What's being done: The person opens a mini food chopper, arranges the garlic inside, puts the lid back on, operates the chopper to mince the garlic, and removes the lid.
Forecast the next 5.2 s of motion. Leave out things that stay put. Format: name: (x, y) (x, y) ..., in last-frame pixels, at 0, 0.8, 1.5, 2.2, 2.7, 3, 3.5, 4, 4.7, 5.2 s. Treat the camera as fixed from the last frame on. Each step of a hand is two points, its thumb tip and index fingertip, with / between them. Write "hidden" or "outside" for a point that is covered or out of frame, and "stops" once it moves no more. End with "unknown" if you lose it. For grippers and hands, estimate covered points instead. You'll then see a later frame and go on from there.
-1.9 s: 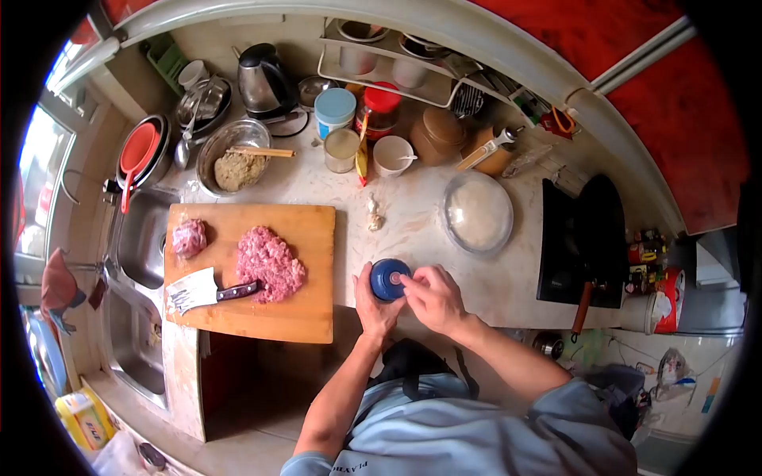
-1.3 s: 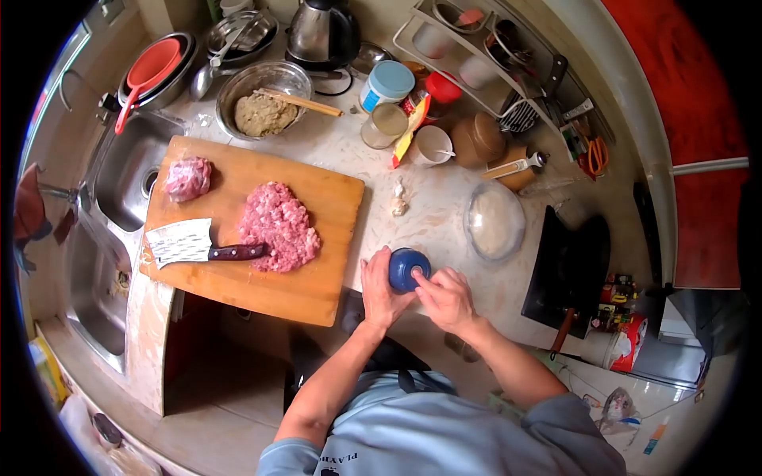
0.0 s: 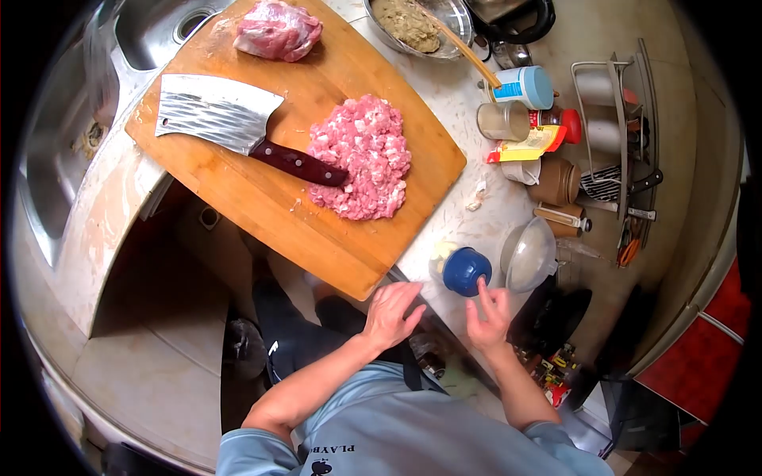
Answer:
blue chopper motor unit: (467, 271) (469, 272) (469, 273) (470, 273) (467, 273) (480, 277) (503, 287) (513, 287) (485, 276) (478, 260)
round blue chopper lid: hidden hidden hidden hidden hidden (452, 265) (457, 267) (456, 268) (430, 305) (461, 334)
left hand: (420, 307)/(420, 284) (453, 293)/(464, 250) (453, 292)/(463, 249) (453, 292)/(462, 247) (450, 287)/(460, 241) (452, 287)/(458, 239) (446, 291)/(456, 241) (444, 289)/(458, 248) (428, 331)/(426, 283) (451, 357)/(460, 312)
right hand: (468, 304)/(478, 279) (478, 302)/(483, 281) (478, 302)/(480, 281) (480, 301)/(481, 280) (454, 292)/(492, 252) (467, 294)/(499, 255) (493, 302)/(509, 267) (536, 292)/(512, 269) (485, 285)/(491, 250) (448, 272)/(489, 249)

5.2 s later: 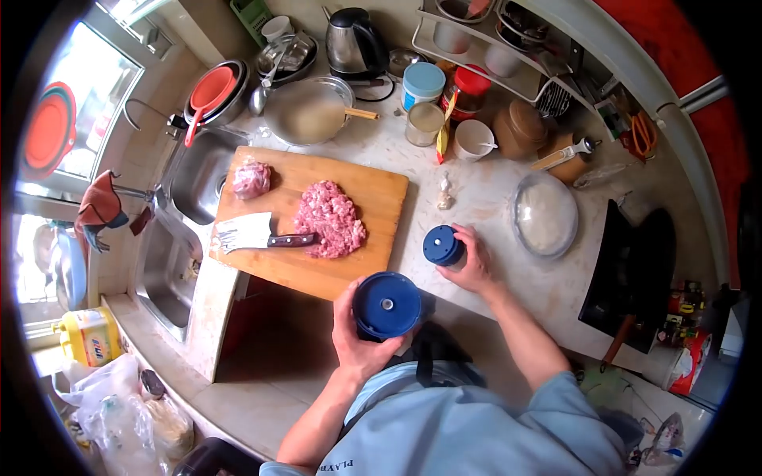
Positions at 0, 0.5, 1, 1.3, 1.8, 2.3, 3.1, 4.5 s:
blue chopper motor unit: (444, 246) (464, 250) (464, 250) (464, 250) (464, 250) hidden hidden hidden
round blue chopper lid: (387, 305) (407, 304) (477, 284) (515, 270) (497, 267) (456, 253) stops
clear chopper bowl with garlic: hidden hidden (418, 305) (408, 309) (393, 308) (389, 315) stops
chopper blade with white shaft: hidden hidden (419, 304) (408, 308) (392, 309) (391, 313) (395, 310) (399, 310)
left hand: (403, 330)/(353, 284) (421, 328)/(373, 284) (433, 329)/(384, 276) (424, 334)/(369, 278) (410, 334)/(351, 281) (410, 339)/(344, 287) (406, 333)/(367, 276) (405, 334)/(361, 276)
right hand: (441, 267)/(454, 232) (428, 334)/(454, 262) (495, 285)/(466, 247) (555, 256)/(500, 239) (522, 258)/(484, 250) (446, 271)/(462, 232) (409, 320)/(411, 315) (403, 321)/(418, 318)

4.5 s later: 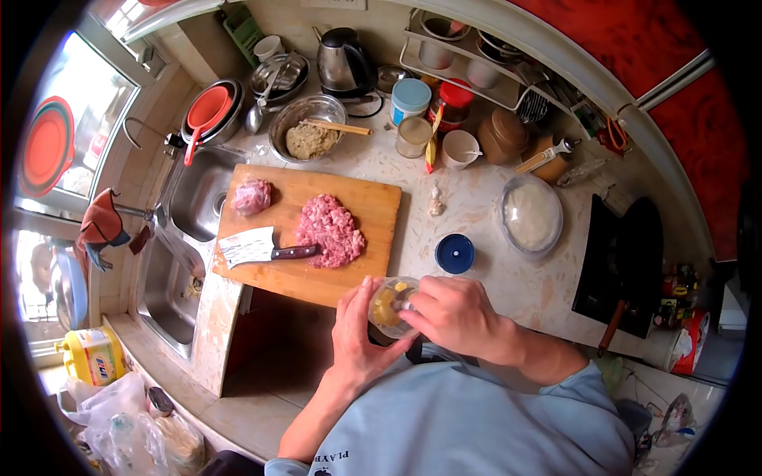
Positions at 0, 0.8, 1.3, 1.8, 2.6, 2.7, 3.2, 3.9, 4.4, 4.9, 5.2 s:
clear chopper bowl with garlic: (394, 307) (404, 307) (406, 298) (403, 300) (417, 287) (417, 281) (418, 256) (426, 253) (426, 253) (431, 262) (445, 271)
chopper blade with white shaft: (404, 306) (417, 311) (417, 300) (416, 316) (467, 286) (469, 284) (484, 291) (476, 285) (493, 285) (471, 297) (459, 277)
yellow garlic piece: hidden (408, 335) (409, 339) (411, 343) (460, 303) (465, 300) (474, 304) (424, 303) hidden hidden hidden
left hand: (410, 329)/(369, 276) (421, 330)/(379, 280) (422, 316)/(372, 282) (417, 323)/(359, 281) (423, 312)/(397, 262) (423, 304)/(399, 259) (421, 275)/(400, 247) (432, 311)/(430, 295) (417, 283)/(398, 241) (433, 287)/(419, 241) (450, 292)/(433, 246)
right hand: (408, 316)/(422, 311) (429, 316)/(438, 314) (428, 313)/(427, 299) (433, 320)/(435, 308) (479, 295)/(485, 283) (483, 292)/(488, 281) (490, 300)/(497, 291) (476, 296)/(483, 289) (492, 294)/(498, 287) (487, 299)/(488, 291) (466, 284)/(468, 273)

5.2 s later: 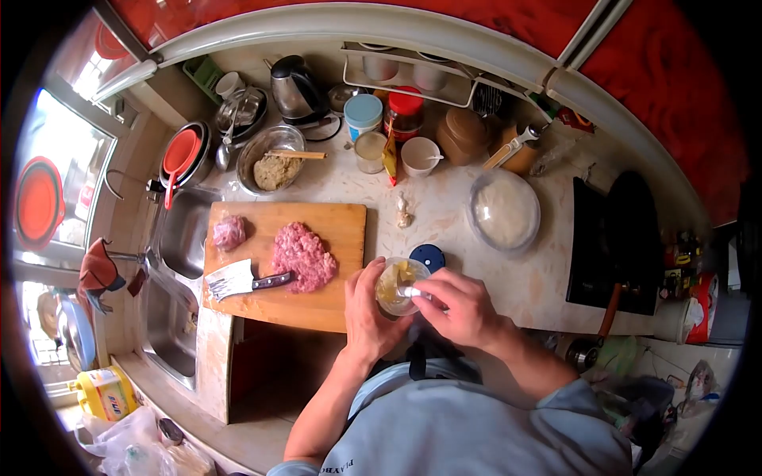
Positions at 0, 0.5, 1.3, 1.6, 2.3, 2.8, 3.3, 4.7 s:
round blue chopper lid: (428, 264) (428, 264) (428, 264) hidden hidden hidden hidden (485, 302)
clear chopper bowl with garlic: (400, 286) (407, 287) (413, 281) (410, 287) (409, 285) (408, 290) (408, 293) (363, 301)
chopper blade with white shaft: (410, 292) (406, 283) hidden hidden (406, 285) (405, 287) hidden (364, 302)
left hand: (412, 305)/(382, 263) (419, 307)/(396, 264) (421, 301)/(401, 259) (417, 307)/(397, 265) (419, 305)/(388, 262) (422, 309)/(392, 264) (426, 313)/(393, 269) (383, 322)/(340, 280)
right hand: (419, 298)/(418, 287) (416, 291)/(411, 283) (420, 287)/(422, 285) (416, 293)/(420, 288) (427, 295)/(421, 286) (434, 306)/(424, 294) (427, 309)/(423, 303) (520, 289)/(461, 279)

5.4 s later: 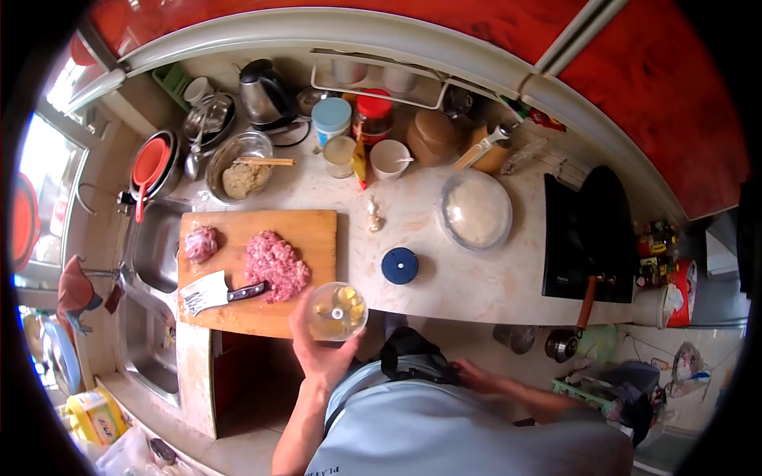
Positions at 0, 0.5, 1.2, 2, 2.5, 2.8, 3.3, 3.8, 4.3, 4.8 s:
round blue chopper lid: (444, 304) (426, 306) (372, 322) (386, 311) (371, 329) (373, 328) (372, 337) (371, 334) (405, 304) (394, 333)
clear chopper bowl with garlic: (336, 312) (369, 314) (368, 317) (367, 320) (352, 329) (352, 327) (350, 334) (346, 336) (379, 328) (369, 336)
chopper blade with white shaft: (337, 313) (369, 315) hidden hidden hidden hidden hidden hidden (382, 327) hidden
left hand: (358, 330)/(309, 293) (387, 337)/(341, 290) unknown
right hand: (449, 380)/(446, 364) (410, 346)/(432, 263) (364, 357)/(363, 286) (374, 349)/(378, 272) (363, 362)/(351, 292) (363, 361)/(351, 295) (364, 370)/(346, 301) (367, 368)/(346, 300) (422, 319)/(379, 266) (385, 380)/(368, 292)

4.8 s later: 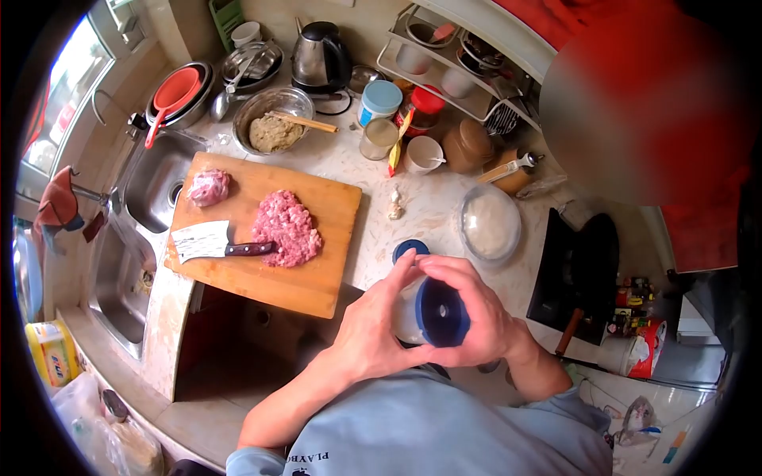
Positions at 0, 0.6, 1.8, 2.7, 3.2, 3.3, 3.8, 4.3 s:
round blue chopper lid: (442, 312) (413, 311) (405, 327) (393, 319) (392, 321) (395, 323) (389, 330) (372, 330)
clear chopper bowl with garlic: (411, 313) (381, 308) (397, 297) (391, 288) (387, 290) (390, 295) (382, 305) (374, 297)
left hand: (433, 347)/(408, 250) (414, 351)/(386, 263) (392, 339)/(386, 286) (374, 332)/(371, 275) (373, 337)/(366, 279) (376, 340)/(374, 283) (383, 343)/(376, 294) (370, 338)/(347, 292)
right hand: (424, 359)/(432, 267) (402, 358)/(407, 267) (410, 329)/(406, 273) (399, 335)/(400, 282) (393, 329)/(397, 276) (398, 325)/(400, 278) (399, 332)/(396, 293) (387, 338)/(386, 298)

